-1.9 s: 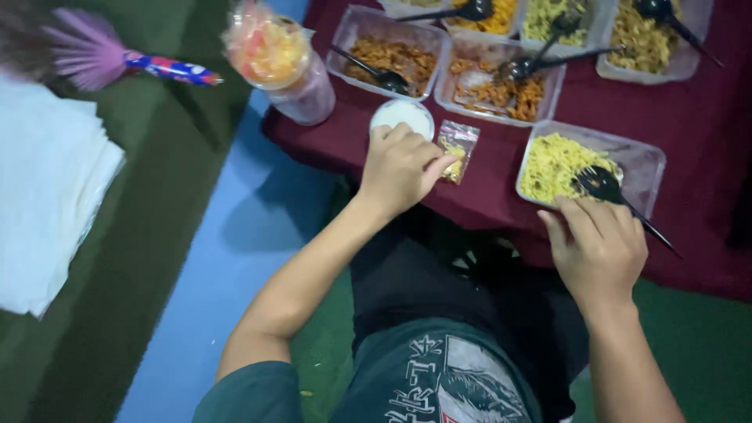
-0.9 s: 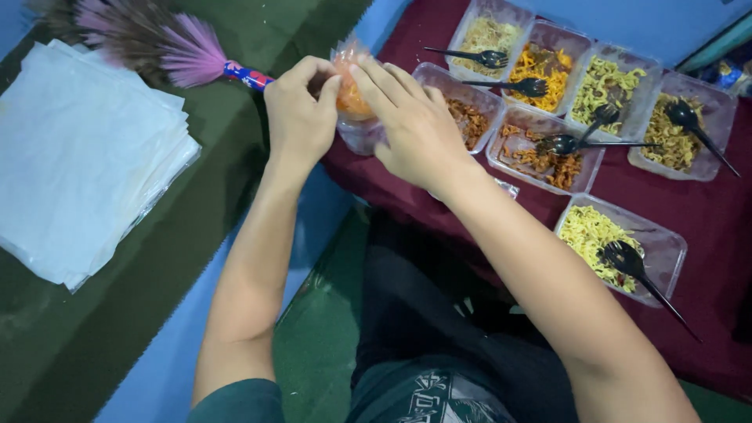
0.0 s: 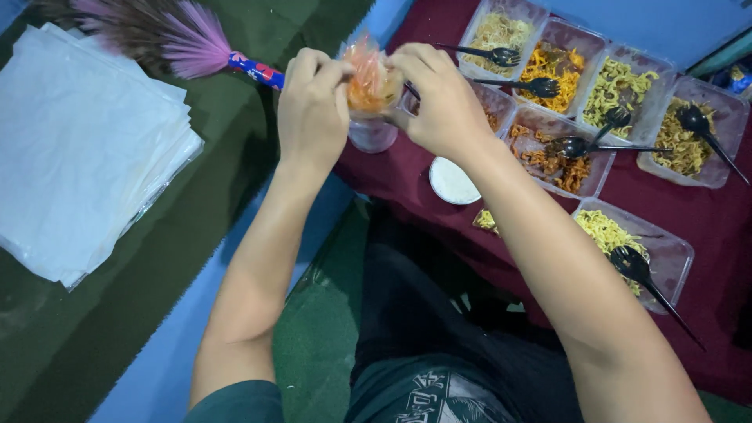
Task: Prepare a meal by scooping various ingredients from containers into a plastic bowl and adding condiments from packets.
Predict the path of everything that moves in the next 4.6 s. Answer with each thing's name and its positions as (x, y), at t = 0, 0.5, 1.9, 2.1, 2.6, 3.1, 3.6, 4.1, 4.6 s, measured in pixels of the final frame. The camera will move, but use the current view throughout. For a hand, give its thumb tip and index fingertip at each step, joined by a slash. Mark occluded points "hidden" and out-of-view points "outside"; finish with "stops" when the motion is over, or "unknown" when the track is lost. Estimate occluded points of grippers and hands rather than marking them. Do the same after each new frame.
small clear zip bag: hidden hidden (463, 155) (482, 184) (518, 257) (560, 271) (598, 296) (598, 282) (569, 268)
left hand: (340, 78)/(348, 69) (371, 70)/(365, 73) (442, 149)/(441, 150) (469, 174)/(473, 163) (516, 263)/(517, 259) (561, 275)/(550, 271) (572, 286)/(586, 291) (591, 284)/(588, 282) (568, 261)/(565, 264)
right hand: (386, 113)/(385, 65) (390, 120)/(383, 81) (480, 160)/(467, 147) (478, 189)/(480, 180) (523, 256)/(531, 249) (569, 268)/(569, 261) (599, 295)/(596, 284) (580, 316)/(609, 280) (569, 295)/(574, 288)

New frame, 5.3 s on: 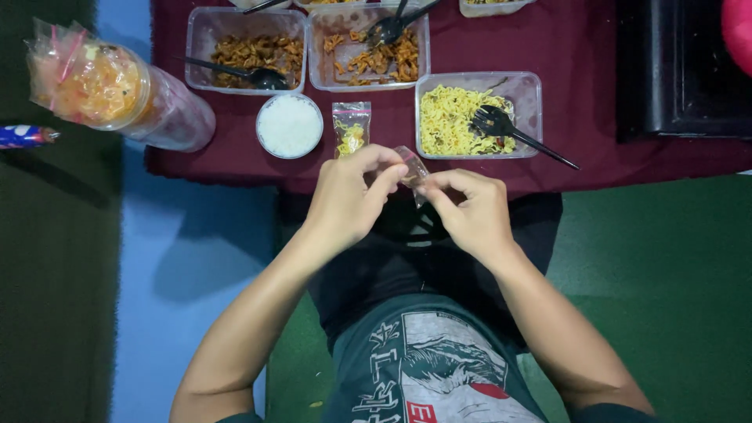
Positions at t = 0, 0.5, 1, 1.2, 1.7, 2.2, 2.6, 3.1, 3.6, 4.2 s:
small clear zip bag: (412, 174) (394, 157) (398, 163) (398, 164) (388, 161) (385, 154) (378, 155) (364, 167) (360, 172) (367, 180)
clear tub of yellow noodles: (479, 115) (479, 115) (479, 115) (479, 115) (481, 113) (508, 70) (498, 51) (508, 58) stops
clear tub of reddish-orange food: (369, 48) (369, 48) (369, 48) (369, 48) (369, 48) (369, 48) (369, 48) (366, 52) (383, 83) (471, 155)
black plastic spork: (405, 20) (405, 20) (405, 20) (405, 20) (405, 20) (405, 20) (405, 20) (413, 25) (443, 59) (521, 135)
left hand: (400, 167)/(405, 167) (372, 150)/(375, 153) (377, 157)/(381, 160) (379, 162)/(382, 161) (382, 166)/(383, 165) (381, 162)/(381, 159) (374, 164)/(374, 159) (363, 174)/(363, 169) (355, 178)/(356, 172) (357, 181)/(356, 179)
right hand: (424, 188)/(419, 184) (448, 187)/(459, 159) (428, 184)/(428, 172) (487, 139)/(499, 121) (540, 108)/(541, 123) (562, 66)/(567, 74) (514, 31)/(534, 2) (407, 92)/(409, 97) (430, 125)/(435, 144) (509, 200)/(502, 208)

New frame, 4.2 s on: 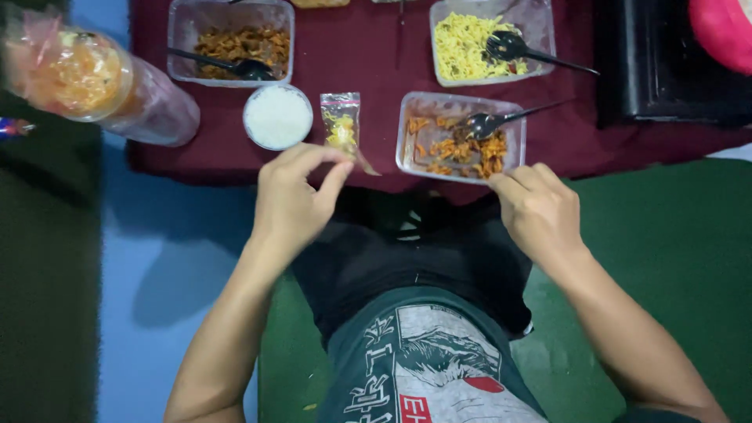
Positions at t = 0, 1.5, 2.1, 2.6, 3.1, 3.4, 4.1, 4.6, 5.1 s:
small clear zip bag: (361, 162) hidden (416, 143) (415, 137) (414, 131) (438, 133) (450, 134) (446, 138) (436, 132)
black plastic spork: (509, 118) (551, 105) (532, 122) (482, 131) (479, 129) (514, 121) (521, 88) (510, 103) (506, 130)
left hand: (350, 163)/(350, 161) (411, 144)/(407, 142) (411, 150)/(409, 145) (410, 149)/(408, 144) (409, 141)/(407, 139) (423, 141)/(414, 138) (432, 135)/(424, 134) (434, 137)/(425, 135) (415, 139)/(413, 137)
right hand: (500, 181)/(493, 189) (581, 96)/(560, 109) (559, 110)/(554, 116) (499, 132)/(498, 128) (504, 128)/(499, 125) (547, 120)/(540, 116) (537, 94)/(536, 90) (537, 103)/(534, 98) (526, 128)/(520, 128)

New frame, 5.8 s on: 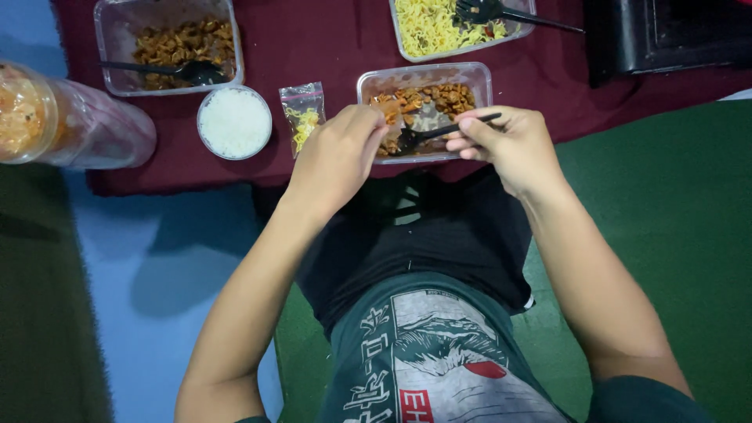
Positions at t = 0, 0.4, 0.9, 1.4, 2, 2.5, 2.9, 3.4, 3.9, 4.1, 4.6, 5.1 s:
small clear zip bag: (394, 118) (391, 105) (408, 116) (416, 114) (401, 110) (390, 110) (391, 105) (408, 109) (412, 114) (411, 109) (388, 111) (376, 109)
black plastic spork: (444, 130) (487, 111) (517, 83) (472, 100) (499, 117) (434, 125) (437, 124) (520, 86) (463, 112) (490, 99) (460, 101) (454, 105)
left hand: (382, 131)/(382, 129) (367, 118)/(372, 113) (400, 122)/(396, 116) (406, 122)/(395, 128) (381, 120)/(380, 119) (385, 121)/(380, 123) (381, 114)/(375, 117) (395, 117)/(390, 116) (403, 119)/(397, 117) (401, 118)/(392, 119) (385, 127)/(378, 130) (372, 120)/(366, 123)
right hand: (463, 121)/(457, 117) (522, 99)/(514, 95) (562, 67)/(555, 67) (497, 102)/(496, 95) (523, 102)/(516, 102) (455, 114)/(451, 112) (463, 108)/(456, 108) (560, 70)/(554, 73) (483, 123)/(484, 122) (509, 105)/(509, 105) (483, 94)/(478, 91) (488, 94)/(480, 92)

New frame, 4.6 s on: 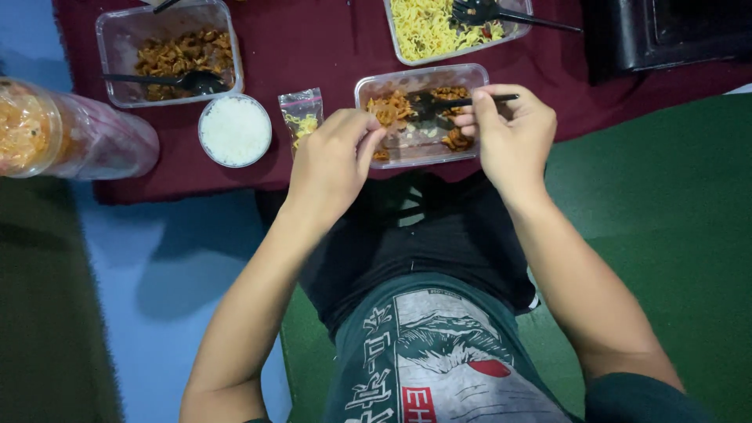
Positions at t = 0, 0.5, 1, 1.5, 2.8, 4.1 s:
small clear zip bag: (385, 115) (373, 114) (373, 112) (370, 119) (405, 116) (380, 126)
black plastic spork: (458, 102) (453, 106) (491, 103) (427, 110) (459, 117) (462, 94)
left hand: (382, 131)/(376, 134) (369, 125)/(364, 128) (368, 124)/(363, 124) (363, 134)/(357, 134) (397, 126)/(387, 126) (376, 143)/(375, 142)
right hand: (480, 95)/(476, 93) (486, 95)/(479, 93) (516, 90)/(512, 88) (448, 99)/(442, 96) (482, 125)/(482, 122) (499, 87)/(491, 80)

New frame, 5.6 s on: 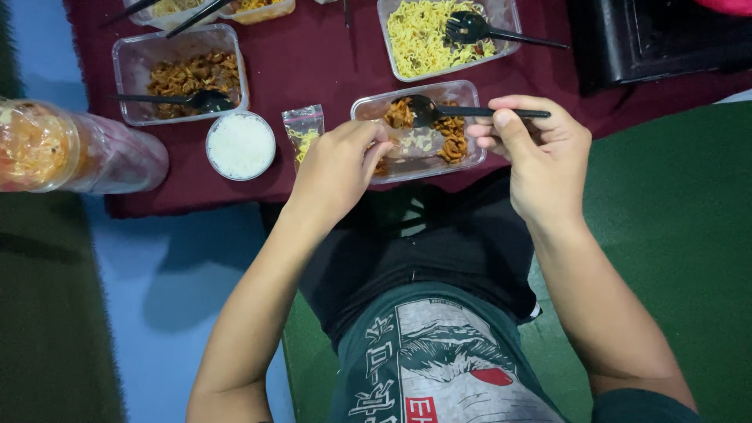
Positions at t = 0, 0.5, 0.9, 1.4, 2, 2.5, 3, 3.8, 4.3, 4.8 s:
small clear zip bag: (402, 137) (401, 135) (397, 136) (381, 125) (394, 135) (404, 128) (405, 150) (398, 141) (390, 138) (379, 115)
black plastic spork: (468, 112) (464, 111) (454, 116) (467, 125) (448, 141) (448, 141) (448, 141) (448, 141) (448, 141) hidden
left hand: (387, 146)/(384, 143) (386, 146)/(383, 144) (385, 145)/(383, 142) (377, 139)/(374, 139) (392, 121)/(382, 123) (404, 117)/(398, 102) (400, 141)/(399, 133) (396, 131)/(396, 127) (382, 129)/(380, 117) (383, 127)/(373, 104)
right hand: (500, 110)/(495, 101) (500, 111)/(495, 101) (489, 116)/(485, 108) (492, 118)/(488, 114) (472, 130)/(504, 88) (409, 119)/(411, 108) (409, 139)/(410, 136) (399, 126)/(403, 128) (405, 113)/(402, 111) (395, 144)/(403, 109)

